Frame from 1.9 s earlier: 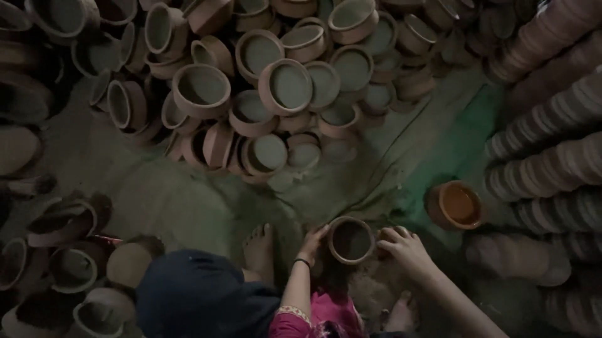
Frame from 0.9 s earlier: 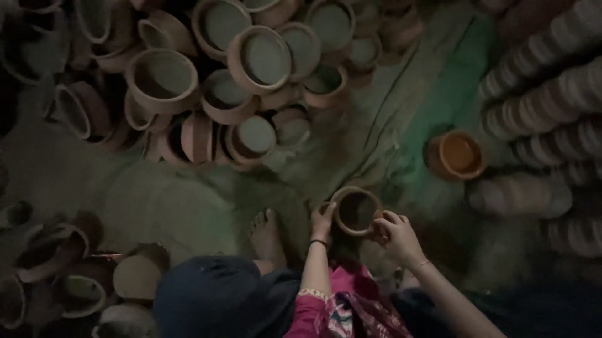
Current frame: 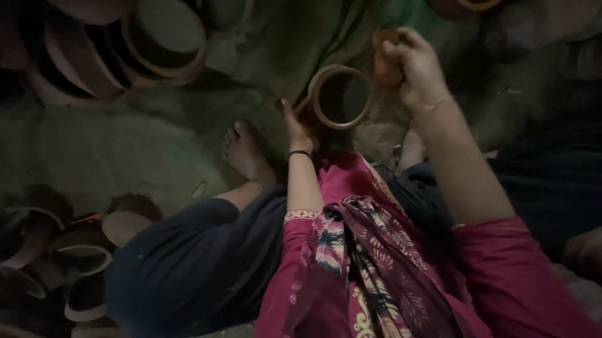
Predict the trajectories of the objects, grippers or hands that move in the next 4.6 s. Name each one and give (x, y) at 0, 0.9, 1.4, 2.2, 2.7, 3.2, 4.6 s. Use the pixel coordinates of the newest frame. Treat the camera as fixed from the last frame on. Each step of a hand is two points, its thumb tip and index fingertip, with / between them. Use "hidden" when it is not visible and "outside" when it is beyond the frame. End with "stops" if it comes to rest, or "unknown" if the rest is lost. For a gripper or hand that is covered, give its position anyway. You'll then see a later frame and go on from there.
orange sponge: (386, 56) (481, 69) (485, 113) (478, 110) (552, 156) outside (449, 111)
brown clay bowl: (340, 97) (339, 100) (346, 90) outside hidden hidden hidden
small clay bowl: (513, 30) (513, 30) (513, 30) (513, 30) (513, 30) (567, 12) (390, 102)
left hand: (282, 100)/(309, 96) (301, 82)/(318, 92) (314, 59)/(333, 64) outside outside (510, 49)/(531, 32) (349, 93)/(367, 87)
right hand: (384, 42)/(384, 26) (465, 118)/(447, 101) (501, 123)/(490, 97) (492, 119)/(483, 95) unknown

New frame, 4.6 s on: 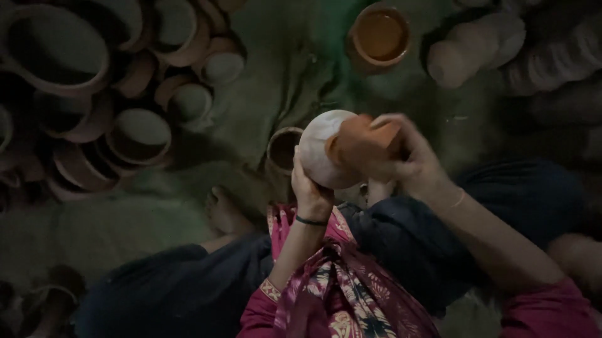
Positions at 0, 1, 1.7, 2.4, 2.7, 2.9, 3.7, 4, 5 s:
orange sponge: (365, 147) (354, 142) (331, 157) (333, 127) (340, 147) (332, 158) (329, 133) (351, 124) (343, 165)
small clay bowl: (329, 148) (325, 153) (318, 152) (315, 157) (306, 147) (304, 148) (322, 161) (316, 145) (307, 163)
left hand: (293, 151)/(310, 141) (289, 156)/(305, 144) (288, 159)/(304, 145) (255, 172)/(294, 144) (266, 170)/(287, 149) (269, 167)/(288, 147) (268, 167)/(310, 141) (271, 161)/(298, 141) (288, 165)/(306, 155)
right hand: (371, 177)/(365, 137) (369, 164)/(367, 122) (345, 177)/(333, 160) (341, 154)/(325, 134) (337, 169)/(327, 153) (330, 194)/(322, 181) (327, 155)/(321, 138) (346, 151)/(339, 132) (348, 187)/(336, 180)

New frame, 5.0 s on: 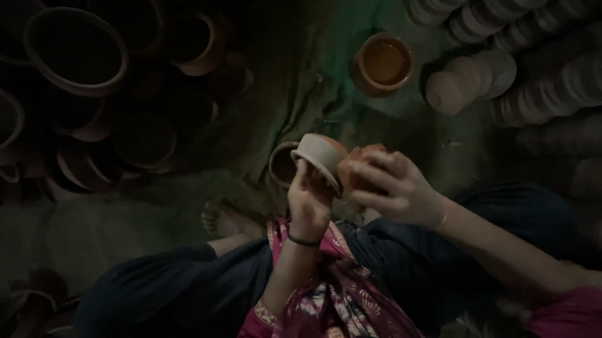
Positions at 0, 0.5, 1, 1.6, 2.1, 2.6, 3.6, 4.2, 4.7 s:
orange sponge: (361, 169) (361, 168) (363, 165) (365, 165) (364, 164) (359, 169) (360, 172) (337, 176) (348, 162)
small clay bowl: (321, 161) (322, 165) (330, 167) (326, 159) (323, 159) (320, 165) (325, 174) (303, 152) (291, 164)
left hand: (300, 160)/(318, 153) (276, 181)/(320, 156) (278, 177)/(318, 156) (299, 182)/(330, 159) (323, 190)/(334, 159) (308, 190)/(330, 162) (306, 194)/(329, 168) (254, 165)/(294, 140) (264, 156)/(276, 152)
right hand: (362, 191)/(351, 182) (363, 198)/(349, 195) (360, 199)/(354, 191) (358, 195)/(355, 192) (357, 201)/(351, 192) (355, 201)/(350, 194) (345, 198)/(348, 194) (336, 195)/(332, 182) (346, 165)/(341, 157)

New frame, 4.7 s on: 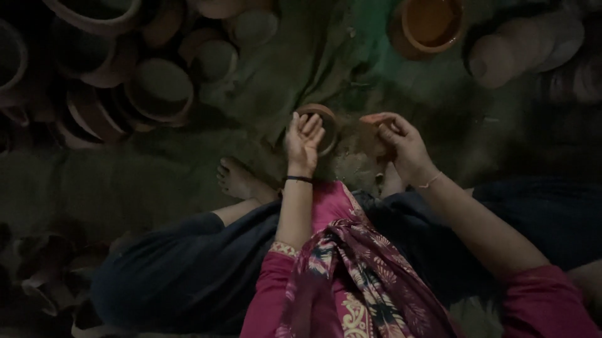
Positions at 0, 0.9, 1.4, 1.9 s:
orange sponge: (379, 131) (343, 144) (311, 111) (334, 143)
left hand: (287, 119)/(299, 116) (264, 130)/(268, 119) (290, 131)/(272, 118) (294, 134)/(280, 123)
right hand: (376, 134)/(371, 126) (349, 176)/(329, 172) (318, 145)/(306, 138) (332, 163)/(326, 147)

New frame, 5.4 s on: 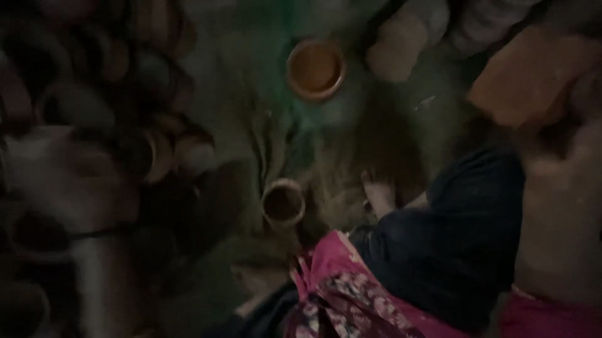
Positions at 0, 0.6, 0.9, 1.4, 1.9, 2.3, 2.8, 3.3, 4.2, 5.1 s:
orange sponge: (527, 77) (534, 133) (538, 104) (535, 98) (521, 109) (512, 117) (511, 97) (519, 112) (530, 121) (539, 115)
pale clay bowl: hidden (400, 28) (375, 54) (347, 109) (334, 166) (339, 189) (337, 185) (338, 190) (353, 171) (344, 176)
pale clay bowl: (391, 58) (393, 34) (379, 50) (365, 84) (382, 114) (382, 114) (382, 114) (382, 114) (382, 114) (372, 131)
left hand: (136, 140)/(131, 138) (413, 57)/(404, 19) (393, 86)/(400, 65) (361, 126)/(357, 122) (345, 185)/(344, 182) (344, 206)/(344, 203) (345, 205)/(344, 204) (343, 210)/(343, 208) (349, 156)/(353, 137) (344, 148)/(344, 147)
right hand: outside (586, 153)/(573, 144) (595, 109)/(573, 102) (597, 99)/(565, 88) (585, 109)/(556, 102) (566, 104)/(543, 90) (559, 96)/(550, 71) (567, 109)/(560, 83) (592, 132)/(565, 107) (594, 126)/(566, 113)

